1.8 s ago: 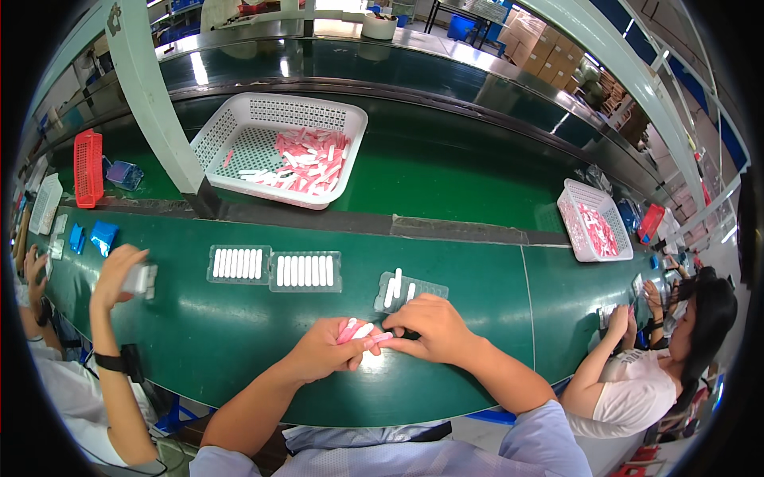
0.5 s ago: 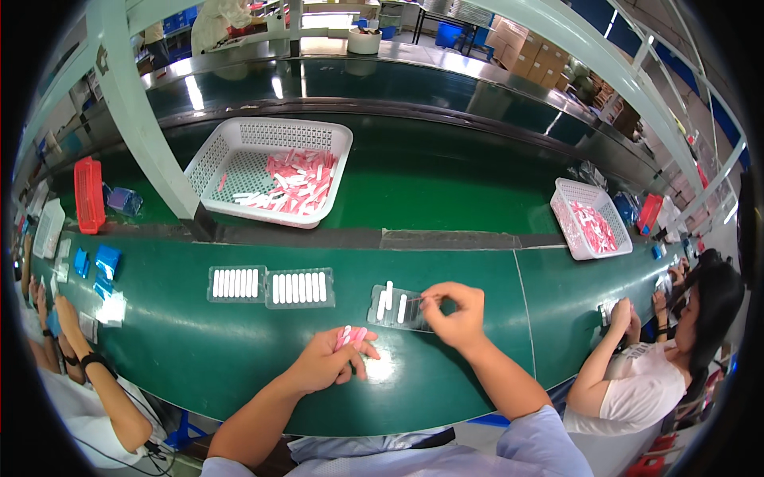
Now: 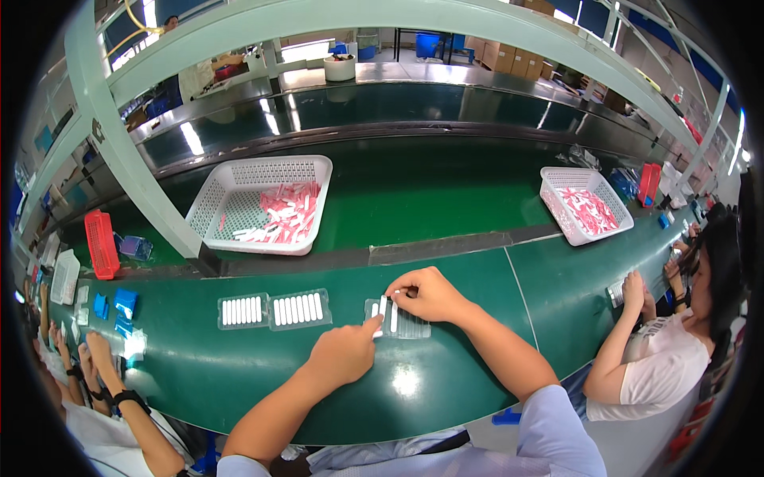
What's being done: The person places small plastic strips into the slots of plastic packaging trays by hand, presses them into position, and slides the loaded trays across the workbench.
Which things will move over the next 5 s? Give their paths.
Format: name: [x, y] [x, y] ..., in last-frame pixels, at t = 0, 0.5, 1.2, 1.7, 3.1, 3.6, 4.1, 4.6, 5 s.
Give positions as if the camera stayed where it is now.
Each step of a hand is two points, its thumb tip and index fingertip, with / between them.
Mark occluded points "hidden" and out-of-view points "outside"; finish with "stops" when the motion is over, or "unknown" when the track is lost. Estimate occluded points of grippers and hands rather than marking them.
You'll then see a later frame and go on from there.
bunch of pink and white strips: [353, 335] [353, 320] [346, 354] [335, 350] [366, 366] stops
pink and white plastic strip: hidden hidden hidden hidden [418, 313] [423, 301] [422, 300] [442, 288] [446, 285]
left hand: [368, 343]/[379, 321] [363, 332]/[367, 312] [363, 359]/[379, 352] [350, 355]/[366, 342] [378, 370]/[396, 366] [378, 376]/[395, 367] stops
right hand: [399, 298]/[393, 294] [393, 307]/[391, 286] [420, 309]/[418, 309] [424, 307]/[424, 305] [430, 309]/[427, 311] [433, 307]/[430, 301] [436, 304]/[432, 301] [459, 287]/[451, 289] [463, 283]/[455, 288]

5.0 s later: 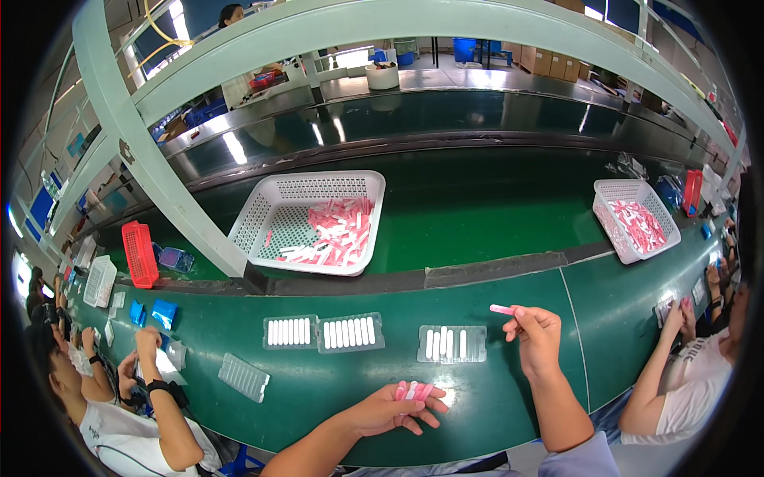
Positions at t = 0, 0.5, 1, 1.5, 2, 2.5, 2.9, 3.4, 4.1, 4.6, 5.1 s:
bunch of pink and white strips: [413, 391] [406, 391] [405, 390] [408, 388] [403, 389] [402, 385] [408, 393] [400, 394] [428, 364] [422, 357] [414, 348]
pink and white plastic strip: [503, 310] [496, 311] [476, 337] stops
pink and white plastic strip: hidden hidden hidden hidden hidden hidden [439, 371] [486, 324] [496, 338] [485, 328] [481, 337]
left hand: [424, 405]/[443, 395] [417, 404]/[435, 395] [416, 400]/[433, 393] [419, 396]/[438, 388] [422, 396]/[439, 388] [418, 395]/[436, 381] [426, 405]/[446, 391] [415, 401]/[423, 398] [430, 365]/[441, 345] [428, 360]/[433, 343] [430, 355]/[429, 330]
right hand: [520, 309]/[511, 313] [514, 311]/[503, 313] [485, 339]/[485, 335] [477, 346]/[477, 313] [465, 354]/[466, 349] [459, 359]/[462, 349] [442, 379]/[443, 372] [499, 320]/[496, 319] [493, 330]/[497, 332] [492, 327]/[492, 329] [480, 339]/[478, 319]

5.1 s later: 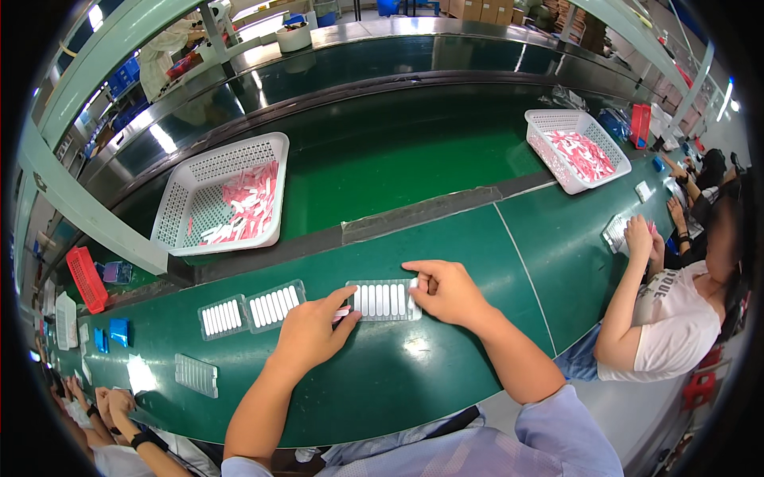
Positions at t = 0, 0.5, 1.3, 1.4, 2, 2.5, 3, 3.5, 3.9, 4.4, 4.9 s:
clear plastic slotted tray: [383, 301] [383, 301] [383, 301] [383, 301] [382, 298] [327, 290] [265, 307] stops
clear plastic slotted tray: [196, 376] [196, 376] [196, 376] [196, 376] [196, 376] [207, 377] [333, 373] [337, 372] [371, 339] [362, 342] [362, 342]
clear tray filled with white strips: [275, 306] [275, 306] [275, 306] [275, 306] [275, 306] [275, 306] [215, 323] stops
clear tray filled with white strips: [221, 317] [221, 317] [221, 317] [221, 317] [221, 317] [221, 317] [175, 329] stops
bunch of pink and white strips: [343, 312] [321, 318] [364, 353] [364, 351] [213, 350] [200, 393] [334, 380] [294, 353] [308, 359] [334, 374] [338, 376]
left hand: [360, 317]/[354, 291] [343, 323]/[351, 320] [383, 356]/[401, 349] [382, 359]/[399, 355] [238, 345]/[239, 341] [220, 389]/[192, 370] [363, 382]/[326, 359] [312, 351]/[319, 348] [312, 353]/[328, 332] [351, 380]/[367, 352] [355, 381]/[375, 362]
right hand: [414, 291]/[408, 270] [410, 298]/[407, 273] [385, 347]/[376, 337] [381, 350]/[376, 340] [401, 320]/[392, 271] [350, 309]/[328, 266] [302, 338]/[284, 306] [375, 399]/[378, 374] [404, 359]/[400, 340] [349, 361]/[341, 346] [359, 365]/[353, 355]

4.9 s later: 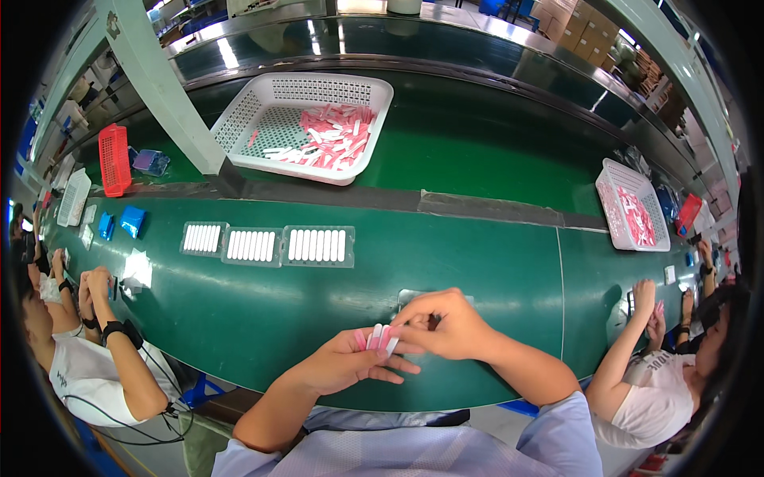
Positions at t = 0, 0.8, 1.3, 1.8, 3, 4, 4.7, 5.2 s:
bunch of pink and white strips: [372, 339] [353, 337] [353, 336] [368, 346] [382, 351] [369, 347] [378, 342] [390, 344]
pink and white plastic strip: [392, 343] [413, 299] stops
left hand: [390, 349]/[412, 336] [368, 348]/[388, 330] [368, 346]/[388, 329] [383, 354]/[404, 338] [402, 360]/[423, 350] [384, 355]/[408, 343] [386, 351]/[399, 357] [397, 342]/[403, 321]
right hand: [398, 334]/[397, 323] [424, 297]/[423, 294] [416, 350]/[412, 326] [410, 332]/[409, 312] [405, 351]/[400, 337] [434, 348]/[430, 323] [455, 312]/[452, 312] [439, 315]/[444, 285]

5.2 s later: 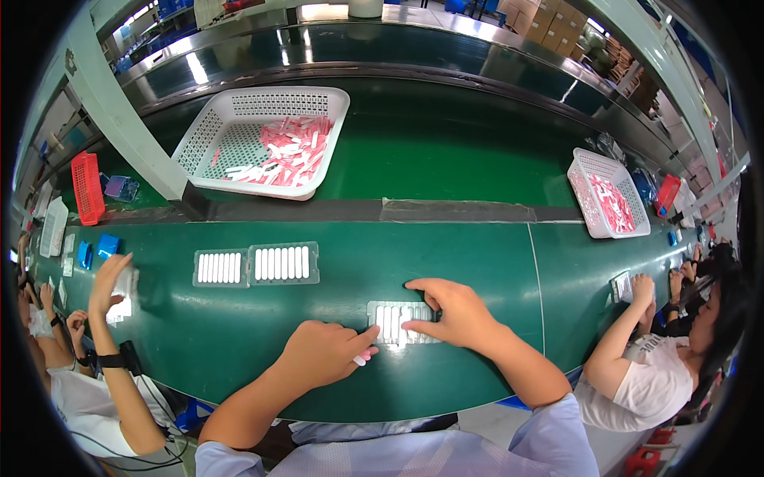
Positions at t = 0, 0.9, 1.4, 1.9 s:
bunch of pink and white strips: [364, 355] [359, 356] [339, 318] [367, 356]
left hand: [371, 353]/[375, 332] [374, 354]/[378, 338] [349, 312]/[376, 305] [386, 356]/[406, 366]
right hand: [410, 323]/[414, 293] [415, 344]/[417, 327] [412, 351]/[404, 308] [397, 363]/[389, 354]

